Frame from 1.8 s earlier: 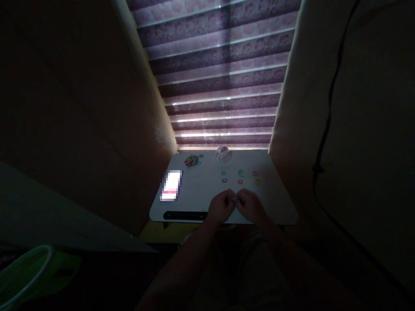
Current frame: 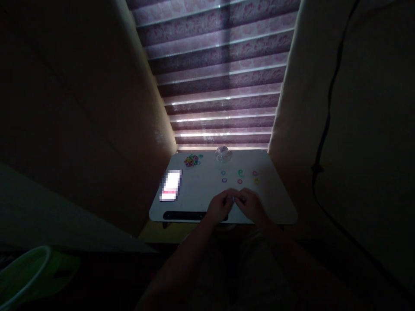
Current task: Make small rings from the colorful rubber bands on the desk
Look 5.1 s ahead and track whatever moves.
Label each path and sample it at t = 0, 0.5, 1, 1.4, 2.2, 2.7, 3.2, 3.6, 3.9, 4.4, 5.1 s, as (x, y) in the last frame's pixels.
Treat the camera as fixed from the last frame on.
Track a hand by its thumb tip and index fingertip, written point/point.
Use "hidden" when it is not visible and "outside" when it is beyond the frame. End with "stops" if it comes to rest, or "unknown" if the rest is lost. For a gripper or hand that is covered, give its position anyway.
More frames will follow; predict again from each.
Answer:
right hand: (236, 197)/(240, 202) (236, 197)/(239, 203) (235, 197)/(239, 203) (235, 198)/(238, 201) (236, 198)/(233, 196) (237, 198)/(234, 200) (237, 198)/(237, 200) stops

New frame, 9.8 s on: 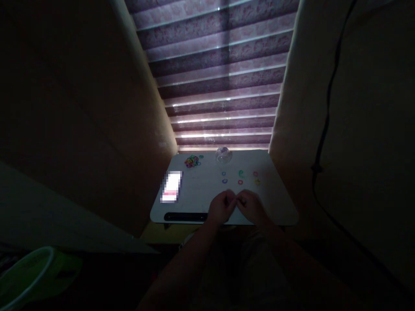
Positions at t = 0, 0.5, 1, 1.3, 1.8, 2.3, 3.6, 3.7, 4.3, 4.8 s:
blue rubber band: (236, 198) (236, 197) (235, 196) (236, 198) (236, 201) (234, 198) (235, 196) (235, 197) (235, 188) (226, 170)
left hand: (236, 201)/(232, 202) (235, 201)/(234, 201) (233, 201)/(236, 200) (234, 201)/(236, 200) (234, 201)/(235, 200) (233, 200)/(234, 197) (234, 200)/(236, 195) (234, 200)/(236, 197) (232, 190)/(230, 191) (224, 170)/(222, 172)

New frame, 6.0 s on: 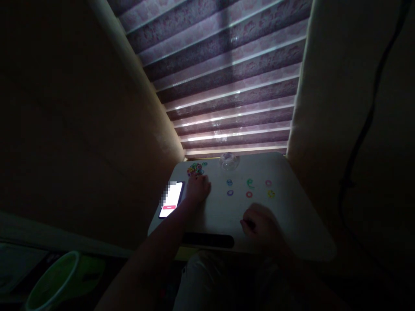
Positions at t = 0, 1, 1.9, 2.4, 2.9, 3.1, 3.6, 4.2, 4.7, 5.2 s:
pinkish-red rubber band: hidden hidden hidden (199, 167) (242, 216) stops
left hand: (209, 184)/(206, 178) (198, 177)/(198, 176) (202, 172)/(200, 172) (199, 167)/(200, 168) (239, 216)/(240, 216) (240, 219)/(239, 217) (239, 218)/(238, 219) (242, 221)/(239, 222) (243, 222)/(240, 220) (243, 222)/(242, 221)
right hand: (244, 222)/(247, 226) (243, 221)/(247, 226) (243, 221)/(247, 226) (243, 221)/(247, 226) (243, 220)/(241, 219) (242, 221)/(241, 220) (243, 218)/(245, 222) stops

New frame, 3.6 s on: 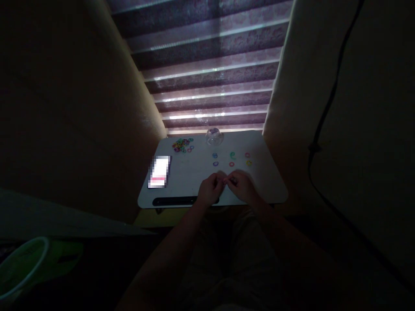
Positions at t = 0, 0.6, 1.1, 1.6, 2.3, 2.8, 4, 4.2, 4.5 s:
left hand: (224, 180)/(222, 182) (226, 182)/(223, 184) (226, 183)/(224, 183) (227, 183)/(226, 183) (227, 183)/(231, 179) (227, 183)/(228, 180) stops

